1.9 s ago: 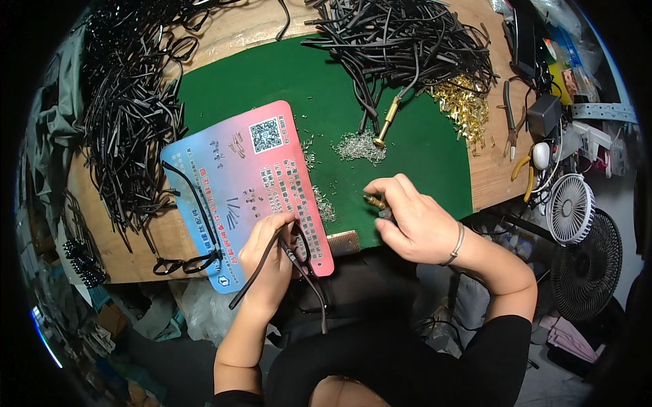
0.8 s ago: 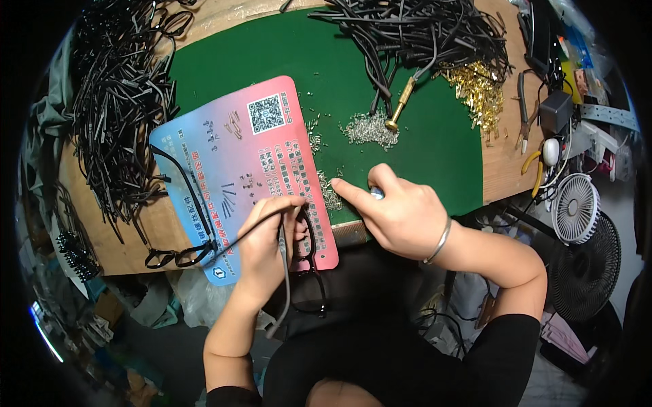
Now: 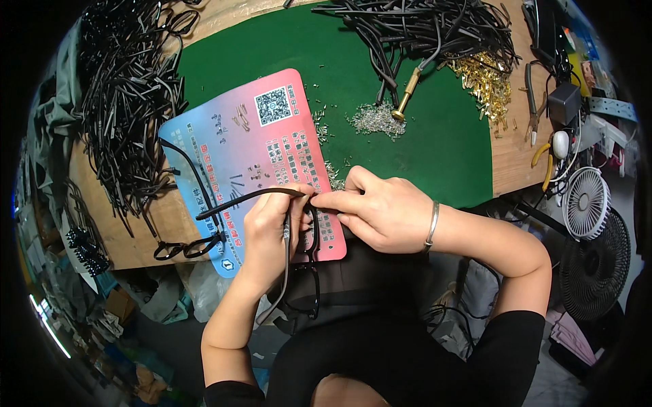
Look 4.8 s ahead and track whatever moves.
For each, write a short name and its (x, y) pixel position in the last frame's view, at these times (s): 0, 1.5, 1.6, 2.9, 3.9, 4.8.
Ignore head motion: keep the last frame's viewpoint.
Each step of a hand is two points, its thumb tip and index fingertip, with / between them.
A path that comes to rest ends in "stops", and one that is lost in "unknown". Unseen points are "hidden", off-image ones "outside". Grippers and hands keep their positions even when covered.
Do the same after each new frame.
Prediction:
black eyeglasses: (312, 254) (302, 191) (302, 189) (290, 179) (300, 174) (275, 308)
small electric screwdriver with brass tip: hidden (387, 174) (388, 176) (354, 217) (348, 218) (290, 144)
left hand: (301, 198)/(306, 188) (251, 161)/(251, 134) (257, 191)/(262, 161) (316, 235)/(308, 234) (317, 234)/(311, 234) (277, 305)/(254, 279)
right hand: (347, 220)/(323, 202) (372, 205)/(359, 166) (385, 196)/(374, 162) (356, 239)/(325, 226) (353, 231)/(330, 216) (294, 160)/(290, 126)

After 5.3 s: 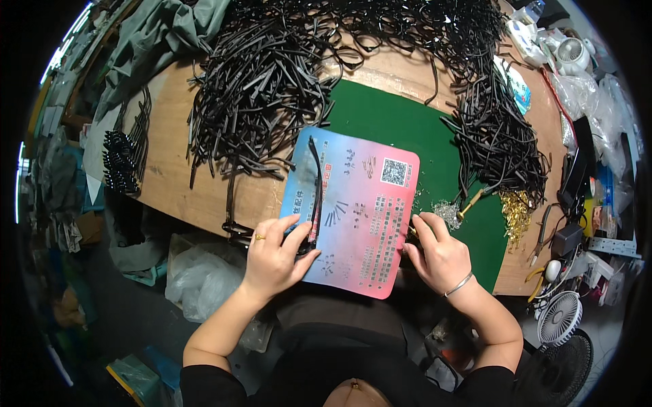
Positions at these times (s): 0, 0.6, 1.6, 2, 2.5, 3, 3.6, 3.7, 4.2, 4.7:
black eyeglasses: (304, 245) (266, 234) stops
small electric screwdriver with brass tip: (415, 239) (432, 266) (501, 232) (485, 221) (444, 272) (448, 271) (441, 269) (436, 274) (432, 270) (448, 254)
black eyeglass temple arm: hidden hidden (375, 264) (395, 273) (409, 285) (407, 295) (409, 293) (409, 294) (391, 281) (376, 265)
small gold hinge cap: hidden hidden hidden hidden hidden (424, 279) (418, 288) (419, 289) (400, 273) (382, 259)
left hand: (311, 249)/(305, 226) (241, 147)/(246, 147) (367, 267)/(377, 254) (390, 275)/(399, 264) (412, 290)/(417, 280) (411, 296)/(418, 288) (411, 295)/(418, 291) (409, 297)/(417, 292) (392, 284)/(402, 272) (378, 268)/(384, 254)
right hand: (408, 246)/(418, 219) (421, 273)/(427, 251) (497, 231)/(503, 226) (489, 224)/(491, 226) (428, 271)/(425, 267) (428, 280)/(423, 271) (425, 274)/(415, 261) (424, 278)/(408, 270) (415, 278)/(415, 257) (435, 262)/(450, 239)

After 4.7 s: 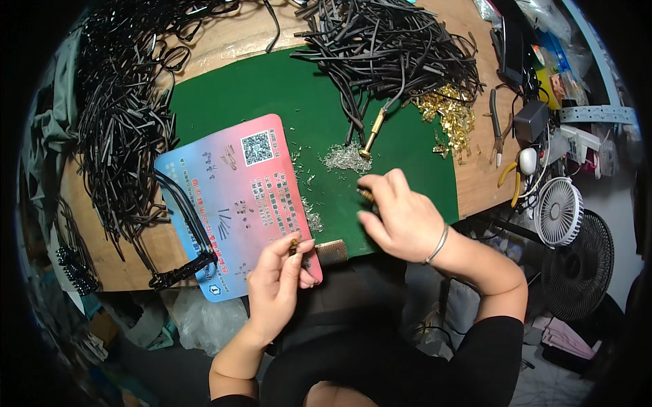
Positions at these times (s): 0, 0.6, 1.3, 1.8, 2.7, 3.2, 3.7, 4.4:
small electric screwdriver with brass tip: (372, 201) (376, 195) (377, 190) (323, 248) (322, 244) (340, 240) (342, 217) (358, 223)
black eyeglass temple arm: (291, 251) (294, 246) (291, 240) (297, 239) (295, 239) (285, 230) hidden hidden
small gold hinge cap: (294, 242) (300, 236) (294, 228) (301, 227) (299, 225) hidden hidden hidden
left hand: (294, 255)/(295, 235) (297, 248)/(299, 230) (293, 243)/(297, 224) (296, 241)/(294, 223) (297, 240)/(295, 221) (288, 231)/(285, 208) (351, 136)/(353, 131) (358, 139)/(358, 136)
right hand: (361, 218)/(367, 183) (367, 209)/(353, 183) (368, 205)/(351, 181) (324, 257)/(311, 238) (314, 248)/(300, 233) (337, 260)/(317, 229) (344, 232)/(337, 206) (346, 228)/(341, 205)

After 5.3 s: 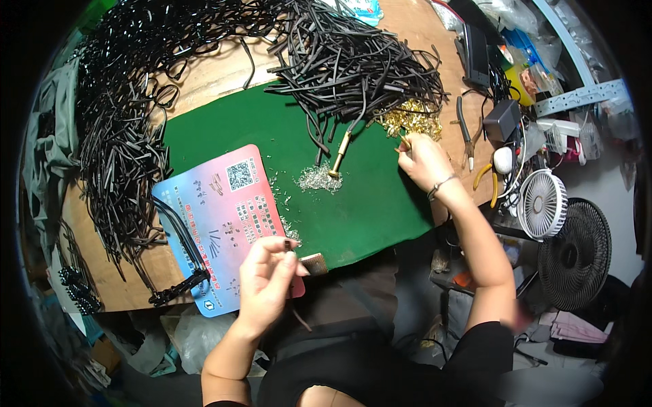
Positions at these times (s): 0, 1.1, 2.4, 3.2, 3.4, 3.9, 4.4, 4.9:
small electric screwdriver with brass tip: (407, 146) (334, 240) (350, 207) (314, 255) (302, 258) (300, 256) (298, 256) (319, 225)
black eyeglass temple arm: (292, 300) (308, 270) (286, 250) (276, 255) (277, 252) (278, 254) (277, 255) (263, 276)
small gold hinge cap: hidden (314, 257) (293, 240) (281, 244) (281, 241) (283, 242) (282, 240) hidden
left hand: (291, 253)/(290, 242) (304, 280)/(314, 260) (283, 258)/(287, 234) (277, 257)/(280, 238) (277, 260)/(277, 238) (278, 263)/(278, 234) (278, 259)/(278, 233) (262, 248)/(253, 217)
right hand: (402, 153)/(407, 150) (315, 264)/(315, 257) (340, 218)/(329, 198) (317, 260)/(299, 243) (304, 266)/(286, 251) (300, 257)/(286, 252) (294, 258)/(283, 246) (321, 236)/(313, 212)

